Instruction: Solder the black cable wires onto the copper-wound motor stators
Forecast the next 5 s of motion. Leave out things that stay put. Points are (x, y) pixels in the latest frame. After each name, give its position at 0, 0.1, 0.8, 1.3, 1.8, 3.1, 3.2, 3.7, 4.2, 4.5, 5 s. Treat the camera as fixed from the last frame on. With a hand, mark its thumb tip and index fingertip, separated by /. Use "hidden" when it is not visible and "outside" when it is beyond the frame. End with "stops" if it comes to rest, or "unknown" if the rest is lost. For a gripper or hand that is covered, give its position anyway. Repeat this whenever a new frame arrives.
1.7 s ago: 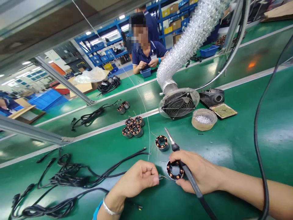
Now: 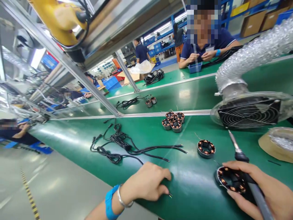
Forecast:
soldering iron: (251, 183) (251, 184) (247, 187) (231, 179) (233, 183) (237, 172) (235, 174) outside outside outside outside
copper-wound motor stator: (231, 180) hidden hidden hidden hidden (224, 173) (224, 173) (227, 171) stops
black power cable: (114, 158) (113, 158) (125, 167) (140, 164) (153, 162) (154, 154) (155, 153) (150, 153) (150, 153) (150, 153) (153, 152)
thin silver solder wire: (168, 116) (169, 115) (198, 113) (185, 113) (194, 120) (186, 117) (186, 117) (185, 117) stops
left hand: (173, 193)/(173, 187) (163, 188)/(161, 184) (206, 163)/(203, 174) (203, 160)/(201, 169) (208, 169)/(211, 175) (205, 156)/(200, 162) (206, 156)/(200, 162) (203, 157)/(200, 163) stops

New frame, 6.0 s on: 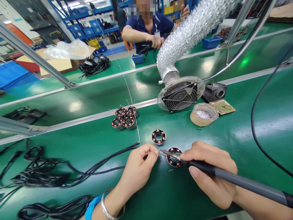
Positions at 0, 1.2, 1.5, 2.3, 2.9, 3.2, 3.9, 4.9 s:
soldering iron: (216, 172) (215, 170) (218, 171) (218, 169) (218, 166) (214, 163) (183, 163) (183, 171)
black power cable: (59, 209) (59, 208) (58, 209) (59, 208) (60, 207) (59, 209) (58, 214) (52, 219)
left hand: (156, 150)/(155, 160) (157, 151)/(155, 161) (157, 151)/(155, 161) (157, 150)/(155, 160) (157, 150)/(155, 159) (158, 150)/(153, 157) (159, 155)/(155, 165) (162, 161)/(160, 170)
right hand: (193, 167)/(182, 161) (192, 166)/(181, 160) (195, 164)/(184, 159) (196, 162)/(184, 158) (194, 159)/(185, 152) (191, 156)/(183, 149) (168, 153)/(160, 152) (166, 162)/(158, 163)

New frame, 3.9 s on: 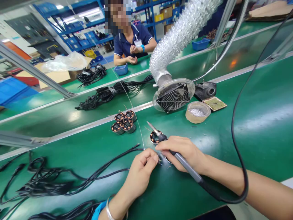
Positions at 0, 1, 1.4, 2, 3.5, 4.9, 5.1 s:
soldering iron: (179, 158) (179, 165) (184, 168) (183, 160) (215, 170) (200, 168) (185, 172)
black power cable: (66, 213) (62, 218) outside (57, 219) outside stops
thin silver solder wire: (135, 113) (131, 116) (128, 116) (124, 117) (124, 115) (126, 113) (126, 113)
left hand: (158, 153)/(154, 164) (160, 158)/(159, 168) (160, 155)/(155, 167) (159, 155)/(157, 166) (161, 153)/(160, 164) (161, 155)/(160, 168) (160, 158)/(162, 174)
right hand: (165, 150)/(157, 150) (164, 158)/(155, 160) (168, 159)/(158, 161) (170, 157)/(160, 152) (194, 168)/(182, 166) (179, 156)/(170, 152) (168, 160)/(159, 162)

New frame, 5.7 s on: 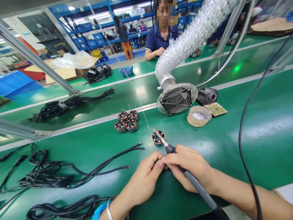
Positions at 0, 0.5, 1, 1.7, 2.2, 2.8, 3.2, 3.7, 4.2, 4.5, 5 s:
soldering iron: (187, 174) (188, 170) (184, 164) (187, 169) (229, 166) (221, 171) (229, 189) (228, 189) (234, 185) (226, 153) (207, 147)
black power cable: (63, 209) (62, 210) (65, 207) (71, 204) (70, 205) (71, 204) (72, 203) (72, 203) (74, 202) (74, 201) (73, 204)
left hand: (165, 159)/(165, 169) (167, 155)/(161, 167) (164, 152)/(161, 164) (166, 155)/(161, 168) (165, 156)/(163, 168) (164, 158)/(163, 169) (164, 158)/(163, 171) (166, 158)/(164, 170) stops
right hand: (172, 162)/(164, 164) (175, 161)/(169, 161) (174, 155)/(166, 152) (175, 159)/(166, 157) (204, 164)/(193, 158) (201, 171)/(189, 166) (207, 182)/(192, 176) (205, 182)/(190, 178) (209, 178)/(194, 172) (205, 141)/(199, 130) (193, 139)/(189, 137)

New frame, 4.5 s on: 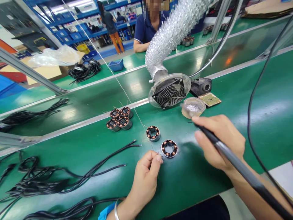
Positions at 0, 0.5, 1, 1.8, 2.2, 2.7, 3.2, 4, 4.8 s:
soldering iron: (219, 145) (201, 139) (177, 158) (182, 160) (183, 160) (180, 157) (177, 164) (175, 152) (175, 154)
copper-wound motor stator: (169, 149) (169, 149) hidden hidden hidden (170, 155) (177, 167) (191, 190) (191, 190)
copper-wound motor stator: (153, 133) (153, 133) (153, 133) (153, 133) (153, 133) (153, 133) (153, 133) (164, 149) (165, 154)
black power cable: (62, 211) (60, 213) (63, 212) (65, 210) (64, 210) (60, 213) (58, 214) (55, 218) (55, 218)
thin silver solder wire: (136, 110) (135, 111) (139, 109) (138, 109) (137, 109) (143, 109) (135, 109) (137, 106) (146, 109)
left hand: (160, 154)/(160, 166) (160, 154)/(161, 165) (162, 156)/(157, 159) (161, 154)/(161, 158) (155, 153)/(156, 161) (159, 157)/(162, 163) (158, 176)/(163, 166) (124, 133)/(132, 135) (156, 141)/(154, 153)
right hand: (198, 134)/(192, 123) (187, 133)/(183, 131) (168, 152)/(159, 154) (171, 155)/(162, 156) (170, 156)/(163, 156) (166, 157)/(158, 151) (168, 155)/(159, 156) (166, 156)/(157, 144) (168, 162)/(160, 149)

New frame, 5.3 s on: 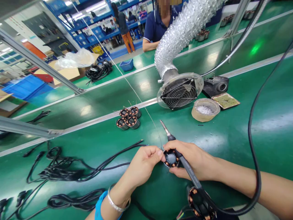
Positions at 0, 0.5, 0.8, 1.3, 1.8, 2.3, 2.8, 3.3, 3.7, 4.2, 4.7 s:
soldering iron: (183, 160) (182, 159) (185, 161) (189, 149) (188, 149) (187, 147) (201, 144) (190, 155) (184, 156) (186, 149) (189, 145)
copper-wound motor stator: (172, 158) (170, 158) (169, 160) (173, 149) (173, 150) (175, 146) (173, 146) (173, 146) hidden hidden hidden
black power cable: (63, 172) (63, 172) (63, 172) (60, 179) (58, 190) (56, 199) (65, 196) (52, 196) (54, 192) (57, 191) (56, 186)
thin silver solder wire: (148, 112) (127, 113) (144, 116) (111, 113) (94, 114) (119, 110) (148, 102) (144, 110) (145, 107) (147, 108) (136, 108)
left hand: (164, 149)/(161, 164) (173, 179)/(166, 188) (164, 165)/(168, 178) (117, 159)/(115, 157) (73, 174)/(75, 177) (140, 170)/(143, 170) (168, 155)/(165, 159) (162, 148)/(167, 162) (157, 140)/(161, 149) (164, 145)/(162, 153) (165, 142)/(160, 149)
right hand: (174, 166)/(166, 153) (175, 166)/(165, 152) (176, 163)/(166, 152) (175, 154)/(169, 138) (177, 152)/(170, 139) (178, 149)/(170, 137) (182, 152)/(177, 137) (170, 151)/(166, 146) (166, 150)/(164, 144) (171, 140)/(163, 139) (170, 138)/(164, 134)

